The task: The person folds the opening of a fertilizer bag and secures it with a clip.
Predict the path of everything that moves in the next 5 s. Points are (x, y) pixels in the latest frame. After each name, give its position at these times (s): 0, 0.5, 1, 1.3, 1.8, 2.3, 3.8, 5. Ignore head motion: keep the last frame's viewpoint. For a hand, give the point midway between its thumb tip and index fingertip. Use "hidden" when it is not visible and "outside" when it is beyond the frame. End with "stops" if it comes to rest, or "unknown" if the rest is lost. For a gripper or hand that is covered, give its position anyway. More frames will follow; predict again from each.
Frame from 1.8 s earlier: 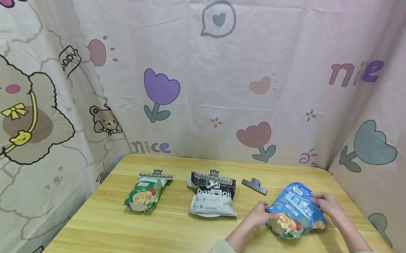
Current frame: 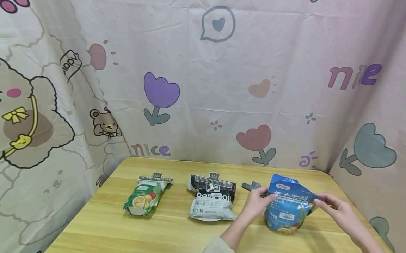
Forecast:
blue fertilizer bag: (287, 206) (288, 205) (289, 205) (288, 205) (288, 207) (286, 211) stops
left hand: (275, 195) (274, 193) (273, 191) (272, 189) (283, 195) (280, 196) (282, 201) (284, 199)
right hand: (313, 200) (313, 201) (315, 199) (313, 197) (301, 201) (298, 200) (288, 205) (302, 201)

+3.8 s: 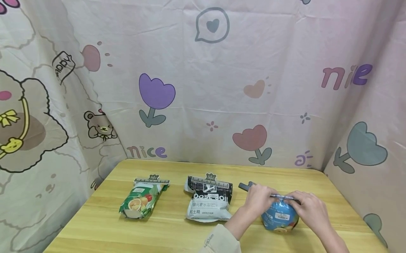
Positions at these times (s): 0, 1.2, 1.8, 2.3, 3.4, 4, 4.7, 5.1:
blue fertilizer bag: (280, 214) (282, 213) (282, 213) (282, 213) (281, 213) (281, 213) (275, 213) (265, 213)
left hand: (278, 201) (280, 198) (276, 195) (272, 196) (279, 197) (270, 198) (262, 198) (252, 199)
right hand: (284, 204) (297, 200) (303, 200) (306, 201) (291, 200) (300, 201) (293, 203) (279, 199)

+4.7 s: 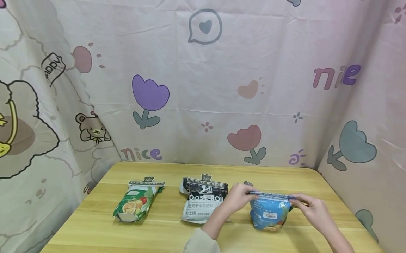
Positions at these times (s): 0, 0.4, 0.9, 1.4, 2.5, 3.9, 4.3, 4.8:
blue fertilizer bag: (270, 212) (260, 212) stops
black bag clip: (247, 185) (247, 185) (247, 185) (246, 186) (272, 159) (273, 186) (263, 189) (258, 191)
left hand: (257, 198) (247, 198) stops
right hand: (287, 202) (274, 198) (259, 183) (246, 188) (279, 163) (281, 185) (269, 188) (259, 194)

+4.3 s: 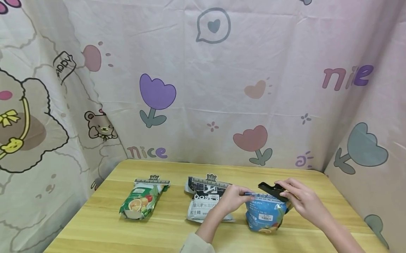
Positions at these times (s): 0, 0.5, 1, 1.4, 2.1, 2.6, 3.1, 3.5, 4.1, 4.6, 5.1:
blue fertilizer bag: (266, 214) (265, 214) (266, 214) (266, 214) (268, 212) (277, 212) (281, 212) (279, 207) (270, 198) (276, 204) (281, 205)
black bag clip: (273, 191) (268, 194) (271, 195) (271, 194) (273, 194) (282, 194) (286, 193) (284, 186) (269, 177) (272, 186) (277, 188)
left hand: (253, 199) (253, 200) (253, 200) (254, 208) (254, 211) (263, 213) (266, 214) (265, 211) (263, 210) (270, 212) (276, 213)
right hand: (276, 190) (265, 195) (270, 196) (283, 211) (273, 216) (282, 216) (285, 216) (286, 209) (280, 203) (286, 205) (292, 208)

